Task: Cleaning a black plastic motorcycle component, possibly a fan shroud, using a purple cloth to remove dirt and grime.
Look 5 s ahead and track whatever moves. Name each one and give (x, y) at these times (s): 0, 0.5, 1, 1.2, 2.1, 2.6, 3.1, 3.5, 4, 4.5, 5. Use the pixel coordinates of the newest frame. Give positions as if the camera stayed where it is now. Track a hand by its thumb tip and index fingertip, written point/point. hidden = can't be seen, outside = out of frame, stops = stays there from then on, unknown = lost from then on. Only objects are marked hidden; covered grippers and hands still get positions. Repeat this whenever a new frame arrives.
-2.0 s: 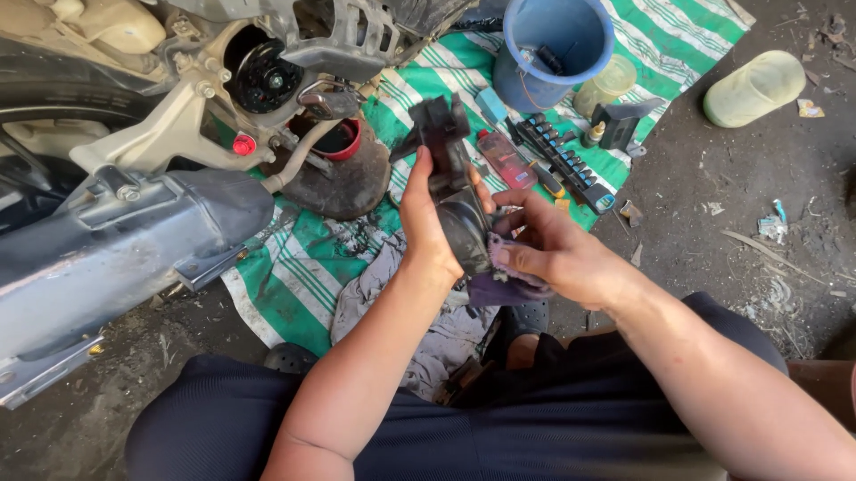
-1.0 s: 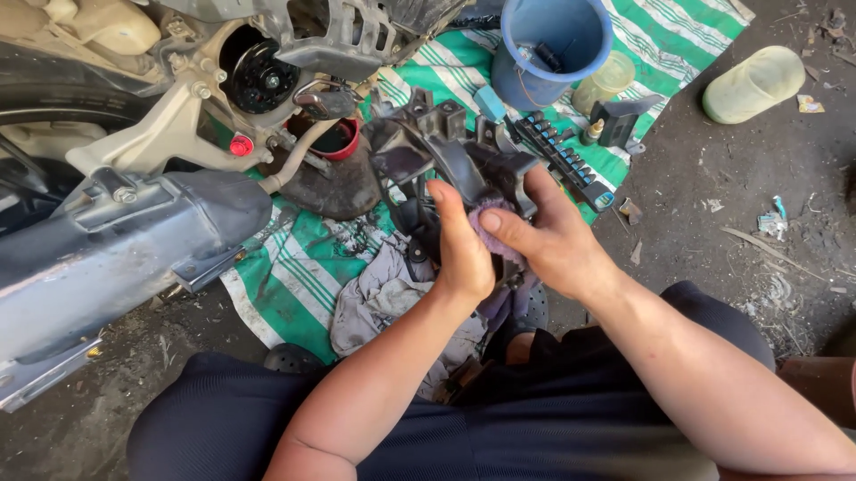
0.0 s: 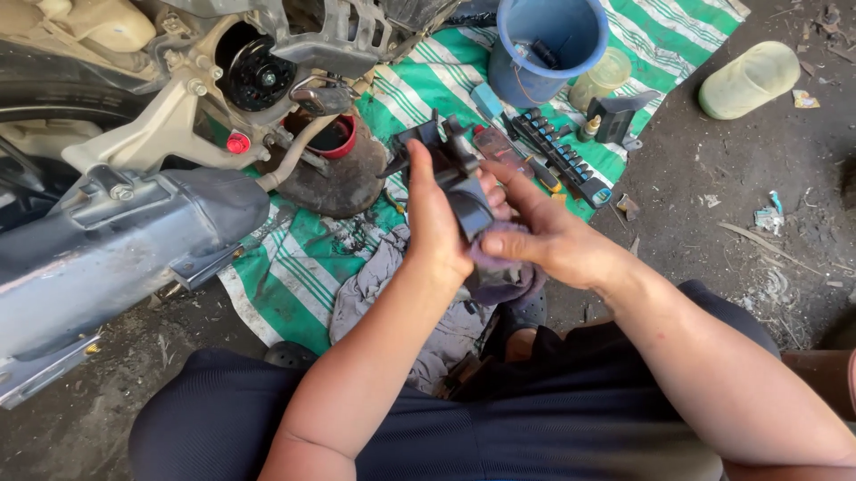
black plastic fan shroud: (461, 200) (473, 217) (483, 212) (487, 216) (486, 233) (488, 234) (450, 197) (424, 192) (432, 200) (432, 201) (428, 194)
purple cloth: (503, 265) (519, 278) (524, 267) (564, 235) (522, 202) (523, 205) (514, 212) (475, 223) (478, 233) (488, 243) (495, 234)
left hand: (413, 137)/(483, 174) (409, 129)/(472, 170) (442, 144)/(502, 176) (430, 142)/(491, 170) (440, 142)/(503, 158) (445, 152)/(497, 166) (407, 165)/(452, 172) (361, 157)/(412, 166) (386, 164)/(433, 180) (371, 164)/(425, 174) (366, 161)/(425, 172)
right hand: (471, 242)/(469, 173) (522, 231)/(485, 167) (532, 174)/(527, 180) (590, 147)/(585, 157) (493, 214)/(506, 203) (494, 220)/(513, 203) (527, 209)/(526, 183) (498, 236)/(474, 206) (497, 237)/(470, 205) (508, 249)/(480, 209) (503, 255)/(467, 217)

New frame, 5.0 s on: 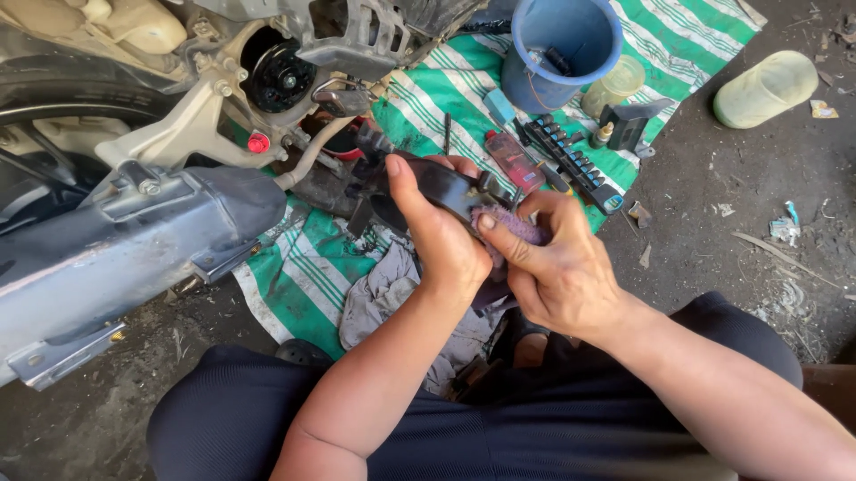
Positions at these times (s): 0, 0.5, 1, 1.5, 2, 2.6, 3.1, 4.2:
black plastic fan shroud: (444, 194) (418, 212) (420, 210) (445, 197) (444, 199) (458, 199) (458, 179) (428, 241)
purple cloth: (508, 234) (493, 187) (512, 210) (497, 223) (514, 217) (517, 258) (573, 196) (496, 188)
left hand: (385, 160)/(441, 173) (431, 180)/(481, 171) (423, 167)/(493, 174) (381, 153)/(440, 173) (392, 165)/(463, 177) (386, 129)/(456, 132) (402, 147)/(426, 123) (445, 179)/(494, 143)
right hand: (516, 255)/(482, 217) (510, 256)/(475, 180) (526, 261)/(491, 196) (516, 257)/(485, 215) (515, 231)/(481, 201) (523, 234)/(496, 200) (592, 138)/(591, 123) (468, 146)/(476, 122)

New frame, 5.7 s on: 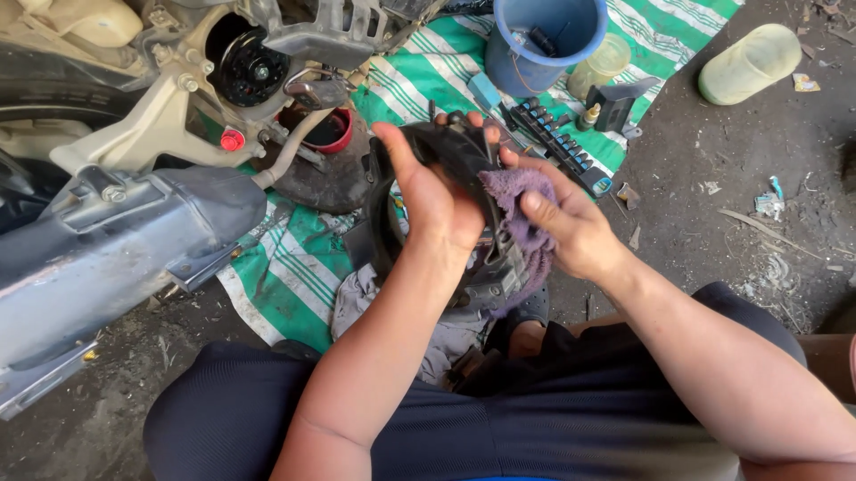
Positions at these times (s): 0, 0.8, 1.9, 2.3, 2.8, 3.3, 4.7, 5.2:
black plastic fan shroud: (475, 200) (475, 187) (482, 189) (489, 198) (470, 205) (459, 191) (453, 190) (434, 201)
purple cloth: (522, 224) (614, 172) (487, 213) (601, 209) (496, 164) (491, 193) (593, 213) (497, 179)
left hand: (378, 125)/(455, 118) (430, 127)/(515, 168) (477, 122)/(557, 187) (466, 130)/(535, 191) (444, 138)/(481, 136) (436, 130)/(456, 132) (359, 146)/(452, 117) (406, 165)/(443, 155)
right hand: (510, 208)/(498, 164) (642, 134)/(634, 112) (492, 239)/(506, 156) (596, 177)/(598, 155) (544, 221)/(492, 182) (538, 220)/(490, 199) (613, 152)/(587, 143) (505, 232)/(493, 190)

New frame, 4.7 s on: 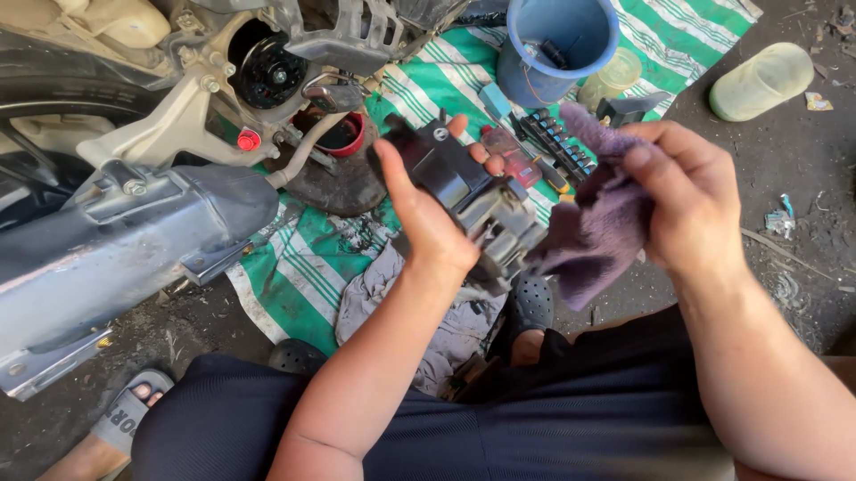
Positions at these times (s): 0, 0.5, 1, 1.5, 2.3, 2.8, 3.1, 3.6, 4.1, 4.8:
black plastic fan shroud: (461, 194) (443, 203) (428, 204) (433, 201) (449, 189) (449, 209) (449, 195) (441, 204) (426, 202) (459, 194)
purple cloth: (599, 220) (505, 184) (494, 201) (493, 184) (575, 196) (521, 237) (596, 220) (496, 213) (480, 209) (573, 247)
left hand: (372, 147)/(463, 123) (417, 167)/(453, 159) (402, 173)/(445, 157) (404, 168)/(445, 153) (370, 152)/(437, 151) (379, 148)/(443, 167) (353, 137)/(437, 147) (390, 178)/(454, 173) (378, 184)/(433, 169) (375, 155)/(458, 158)
right hand: (621, 161)/(596, 152) (511, 236)/(501, 194) (503, 250)/(490, 229) (508, 227)/(492, 198) (592, 194)/(567, 167) (539, 242)/(513, 223) (621, 197)/(579, 168) (519, 265)/(498, 238) (509, 247)/(483, 215) (579, 216)/(584, 200)

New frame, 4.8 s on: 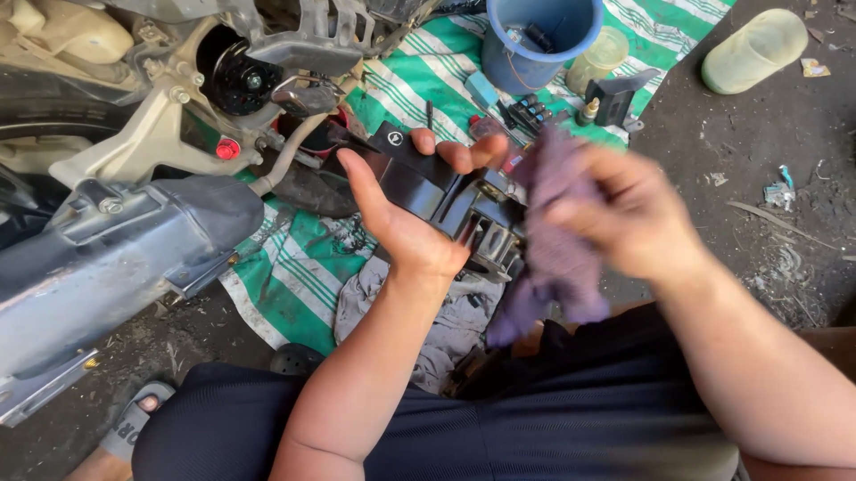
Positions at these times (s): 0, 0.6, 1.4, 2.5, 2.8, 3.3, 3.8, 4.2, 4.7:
black plastic fan shroud: (435, 194) (453, 200) (403, 187) (401, 187) (398, 193) (381, 188) (400, 183) (402, 189) (453, 215)
purple cloth: (555, 240) (550, 248) (529, 221) (476, 265) (481, 245) (547, 210) (471, 301) (483, 259) (518, 238)
left hand: (345, 159)/(430, 156) (372, 145)/(456, 162) (324, 156)/(410, 145) (351, 146)/(427, 151) (347, 154)/(419, 152) (296, 157)/(402, 144) (361, 139)/(439, 148) (341, 143)/(422, 150) (357, 130)/(421, 143)
right hand: (560, 208)/(564, 191) (538, 195)/(524, 194) (530, 209)/(533, 218) (491, 261)/(465, 253) (490, 244)/(471, 235) (598, 159)/(608, 151) (494, 255)/(469, 264) (495, 238)/(477, 250) (494, 227)/(499, 196)

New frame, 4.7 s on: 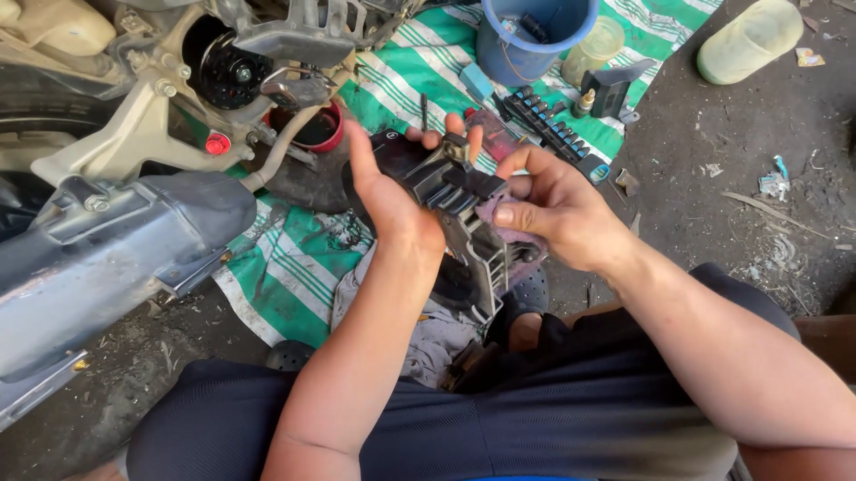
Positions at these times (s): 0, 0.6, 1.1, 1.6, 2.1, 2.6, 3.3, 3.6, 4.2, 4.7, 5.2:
black plastic fan shroud: (448, 207) (458, 204) (469, 229) (455, 224) (468, 208) (464, 222) (480, 247) (473, 243) (480, 211) (471, 186) (467, 180)
purple cloth: (515, 230) (553, 213) (523, 239) (525, 220) (590, 210) (518, 221) (549, 254) (565, 240) (605, 205) (505, 218) (519, 275)
left hand: (349, 122)/(415, 134) (426, 124)/(488, 154) (474, 153)/(493, 172) (481, 155)/(501, 173) (443, 127)/(503, 160) (465, 139)/(494, 152) (501, 159)/(525, 199) (485, 164)/(508, 194) (451, 123)/(507, 148) (439, 118)/(487, 130) (452, 122)/(476, 129)
right hand: (490, 220)/(495, 188) (543, 171)/(548, 161) (502, 230)/(503, 218) (530, 233)/(522, 219) (603, 150)/(611, 134) (500, 238)/(508, 207) (516, 255)/(508, 219) (500, 255)/(499, 211) (647, 118)/(650, 114) (492, 211)/(510, 194) (497, 251)/(492, 233)

